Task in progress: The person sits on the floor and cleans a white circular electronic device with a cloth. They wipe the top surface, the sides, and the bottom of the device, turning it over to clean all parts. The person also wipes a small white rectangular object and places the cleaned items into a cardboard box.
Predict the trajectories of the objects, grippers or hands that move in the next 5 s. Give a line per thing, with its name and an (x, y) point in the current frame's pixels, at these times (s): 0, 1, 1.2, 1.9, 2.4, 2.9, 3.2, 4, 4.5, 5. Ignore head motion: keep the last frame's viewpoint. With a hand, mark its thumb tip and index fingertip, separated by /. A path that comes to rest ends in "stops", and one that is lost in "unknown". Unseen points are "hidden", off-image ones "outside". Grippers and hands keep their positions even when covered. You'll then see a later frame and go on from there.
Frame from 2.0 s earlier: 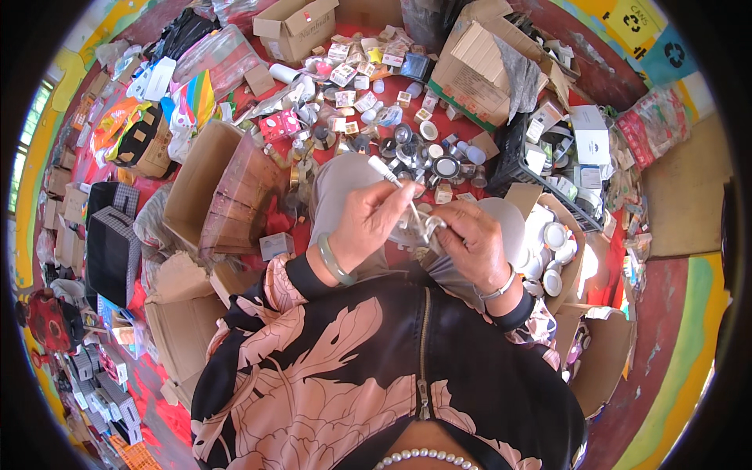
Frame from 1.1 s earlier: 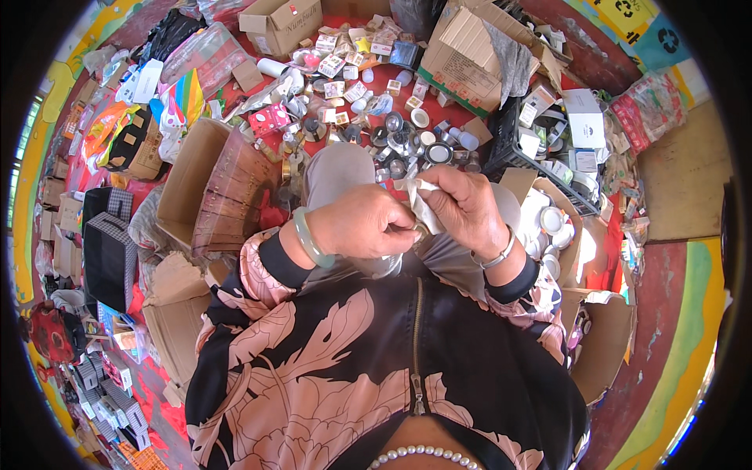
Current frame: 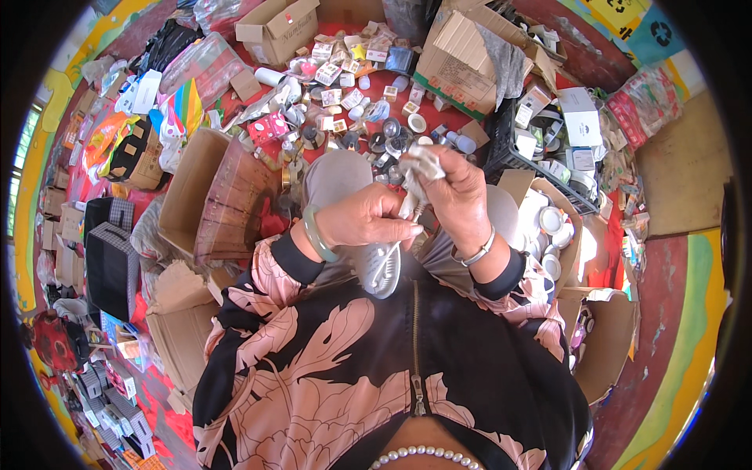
flat white round light with cable: (381, 266) (372, 254) (384, 230) (385, 243) hidden hidden hidden (477, 206) (573, 238) (538, 247)
crumpled off-white cloth: (418, 174) (455, 142) (442, 167) (395, 217) (385, 226) (374, 235) (378, 223) (485, 255) (567, 283) hidden
left hand: (417, 232)/(405, 247) (399, 194)/(395, 221) (392, 178)/(397, 196) (382, 205)/(398, 202) (336, 185)/(344, 180) (320, 185)/(328, 182) (380, 245)/(373, 209) (435, 211)/(444, 193) (507, 209)/(508, 218) (387, 160)/(395, 169)
right hand: (418, 170)/(407, 150) (451, 141)/(438, 137) (465, 151)/(442, 163) (387, 221)/(385, 218) (345, 203)/(348, 193) (380, 228)/(378, 218) (384, 215)/(384, 207) (485, 238)/(476, 227) (580, 260)/(574, 255) (531, 261)/(531, 261)

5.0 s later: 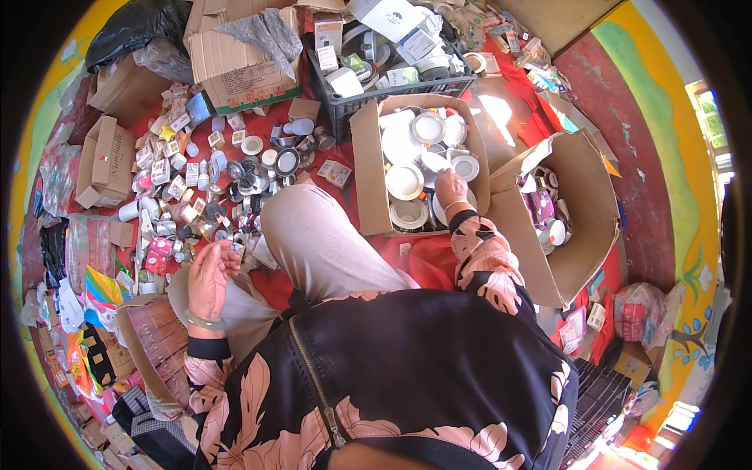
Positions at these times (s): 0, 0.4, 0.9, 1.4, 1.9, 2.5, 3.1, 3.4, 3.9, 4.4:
crumpled off-white cloth: hidden hidden hidden hidden hidden hidden (255, 181) (289, 202) (210, 246) (192, 262)
white round downlight with black finned back: (251, 145) (251, 145) (251, 145) (251, 145) (251, 145) (255, 146) (185, 171) (161, 241) (175, 300) (199, 301)
left hand: (212, 247)/(226, 243) (221, 250)/(236, 246) (186, 267)/(200, 259) (139, 224)/(146, 219) (246, 157)/(244, 162) (254, 151)/(251, 153) (166, 179)/(182, 157) (136, 249)/(161, 213) (147, 301)/(162, 265) (158, 301)/(185, 262)
right hand: (442, 179)/(444, 178) (443, 186)/(445, 185) (447, 180)/(442, 162) (248, 233)/(252, 230) (258, 207)/(254, 202) (267, 173)/(256, 169) (262, 171)/(242, 163) (289, 188)/(275, 186) (220, 241)/(202, 217) (198, 266)/(183, 254)

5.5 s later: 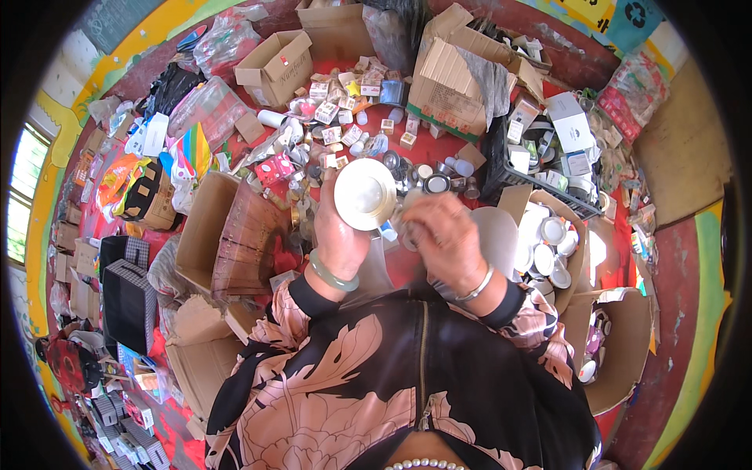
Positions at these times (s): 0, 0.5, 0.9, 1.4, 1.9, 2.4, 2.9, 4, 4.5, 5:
crumpled off-white cloth: (405, 221) (382, 225) (384, 221) (385, 215) (387, 211) (391, 195) (395, 178) hidden (401, 223) (415, 210)
white round downlight with black finned back: (365, 194) (367, 196) (381, 200) (385, 214) (385, 211) (377, 206) (362, 201) (362, 213) (360, 195) (394, 177)
left hand: (334, 178)/(354, 161) (365, 190)/(359, 166) (389, 205)/(378, 175) (361, 195)/(382, 180) (359, 193)/(383, 179) (353, 188)/(378, 173) (330, 185)/(358, 172) (357, 194)/(377, 182) (339, 180)/(362, 168) (357, 180)/(372, 165)
right hand: (413, 223)/(410, 214) (395, 234)/(391, 224) (382, 243)/(370, 233) (397, 220)/(392, 210) (402, 215)/(392, 200) (387, 217)/(382, 211) (417, 179)/(410, 170) (386, 219)/(370, 206) (416, 194)/(406, 188) (415, 195)/(419, 185)

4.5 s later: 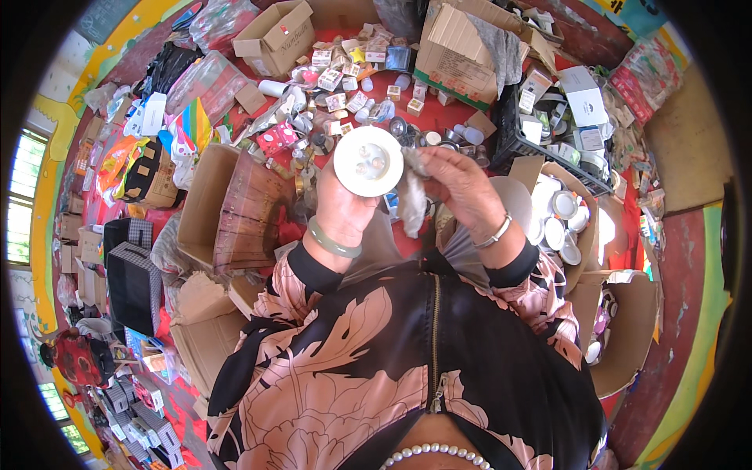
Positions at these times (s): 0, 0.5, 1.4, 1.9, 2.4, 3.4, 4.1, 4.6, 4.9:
crumpled off-white cloth: (411, 190) (427, 176) (415, 149) (397, 170) (423, 146) (406, 175) (440, 166) (441, 182) (477, 186)
white round downlight with black finned back: (368, 161) (405, 140) (406, 186) (400, 186) (396, 170) (399, 178) (404, 186) (417, 212) (454, 155)
left hand: (345, 145)/(370, 133) (365, 144)/(381, 129) (384, 216)/(395, 148) (402, 194)/(407, 165) (378, 183)/(399, 159) (378, 176)/(410, 154) (361, 156)/(415, 158) (413, 182)/(427, 182) (373, 161)/(388, 168)
right hand: (428, 160)/(416, 154) (427, 160)/(432, 150) (436, 159)/(428, 150) (426, 170)/(417, 161) (436, 159)/(427, 149) (433, 190)/(416, 178) (456, 172)/(445, 146) (447, 194)/(440, 178) (485, 157)/(478, 145)

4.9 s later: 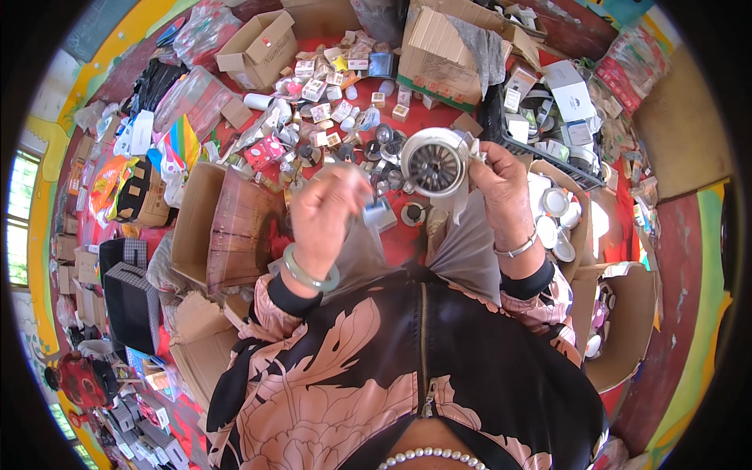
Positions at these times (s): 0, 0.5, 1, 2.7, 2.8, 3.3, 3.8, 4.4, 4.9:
crumpled off-white cloth: (459, 194) (436, 198) (417, 156) (416, 185) (422, 187) (418, 181) (417, 193) (418, 202) (484, 174)
white round downlight with black finned back: (435, 164) (384, 172) (387, 184) (403, 215) (407, 218) (409, 221) (409, 221) (406, 222) (388, 207)
left hand: (351, 179)/(367, 184) (374, 174)/(386, 148) (382, 189)/(389, 163) (419, 239)/(403, 200) (417, 233)/(404, 198) (429, 244)/(410, 203) (425, 240)/(408, 198) (414, 244)/(406, 204) (386, 228)/(375, 180)
right hand: (466, 164)/(459, 152) (444, 182)/(442, 172) (422, 175)/(425, 160) (426, 213)/(431, 212) (435, 208)/(433, 206) (433, 213)/(421, 206) (432, 210)/(423, 203) (440, 209)/(432, 205) (507, 176)/(498, 154)

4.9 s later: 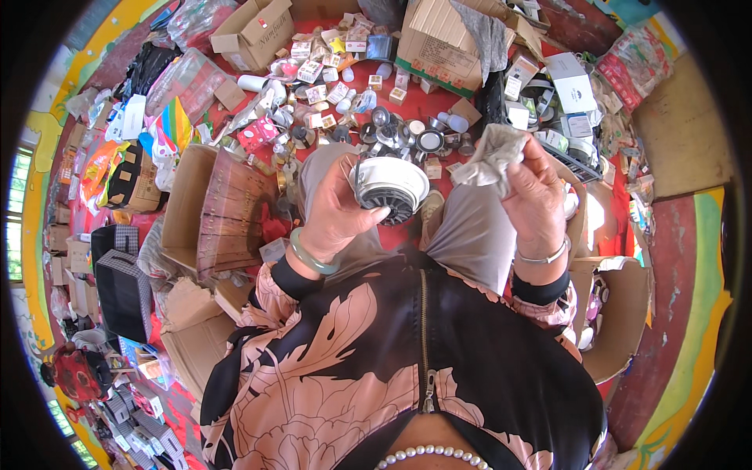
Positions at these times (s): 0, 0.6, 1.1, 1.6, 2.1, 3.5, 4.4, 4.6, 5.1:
crumpled off-white cloth: (491, 159) (412, 180) (431, 188) (481, 132) (375, 139) (412, 138) (484, 139) (462, 152) (394, 142)
white round downlight with black finned back: (389, 189) (405, 196) (390, 179) (376, 170) (375, 162) (376, 130) (349, 132) (296, 163) (285, 186)
left hand: (387, 211)/(375, 161) (412, 221)/(400, 172) (387, 205)/(373, 149) (353, 179)/(367, 139) (358, 156)/(375, 133) (350, 122)/(368, 108) (316, 123)/(367, 113) (276, 152)/(347, 141) (290, 184)/(325, 188)
right hand: (515, 162)/(506, 138) (434, 181)/(429, 168) (431, 181)/(425, 173) (486, 132)/(488, 117) (403, 161)/(396, 140) (426, 150)/(425, 139) (493, 138)/(487, 128) (473, 151)/(463, 133) (409, 130)/(396, 120)

